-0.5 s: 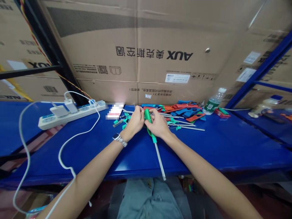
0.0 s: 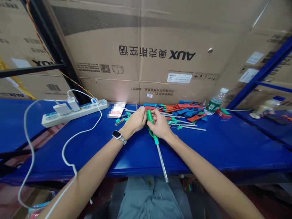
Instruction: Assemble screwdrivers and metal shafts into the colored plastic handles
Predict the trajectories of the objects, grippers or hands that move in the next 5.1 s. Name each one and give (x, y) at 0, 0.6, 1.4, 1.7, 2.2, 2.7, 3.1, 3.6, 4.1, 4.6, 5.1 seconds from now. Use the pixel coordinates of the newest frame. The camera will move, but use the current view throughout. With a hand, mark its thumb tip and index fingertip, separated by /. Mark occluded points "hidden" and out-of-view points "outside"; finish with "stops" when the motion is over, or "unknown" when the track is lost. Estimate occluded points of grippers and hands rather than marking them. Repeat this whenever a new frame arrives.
green plastic handle with metal shaft: (155, 137) (158, 134) (161, 129) (163, 125) (160, 111) (153, 125) (149, 122) (149, 127) (152, 125) (152, 126) (151, 129)
left hand: (147, 112)/(146, 116) (142, 109)/(138, 116) (148, 121)/(156, 113) (148, 120)/(151, 118) (153, 126)/(144, 129) (151, 112)/(147, 115) (148, 105)/(143, 111) (148, 108)/(152, 112) (149, 108)/(153, 115) (149, 108)/(153, 115) (143, 103)/(145, 111)
right hand: (149, 122)/(149, 116) (150, 119)/(151, 114) (151, 117)/(152, 117) (149, 116)/(152, 122) (156, 107)/(152, 107) (148, 123)/(145, 121) (145, 122)/(144, 122) (143, 116)/(144, 121) (144, 114)/(145, 121) (145, 113)/(146, 121) (142, 116)/(144, 123)

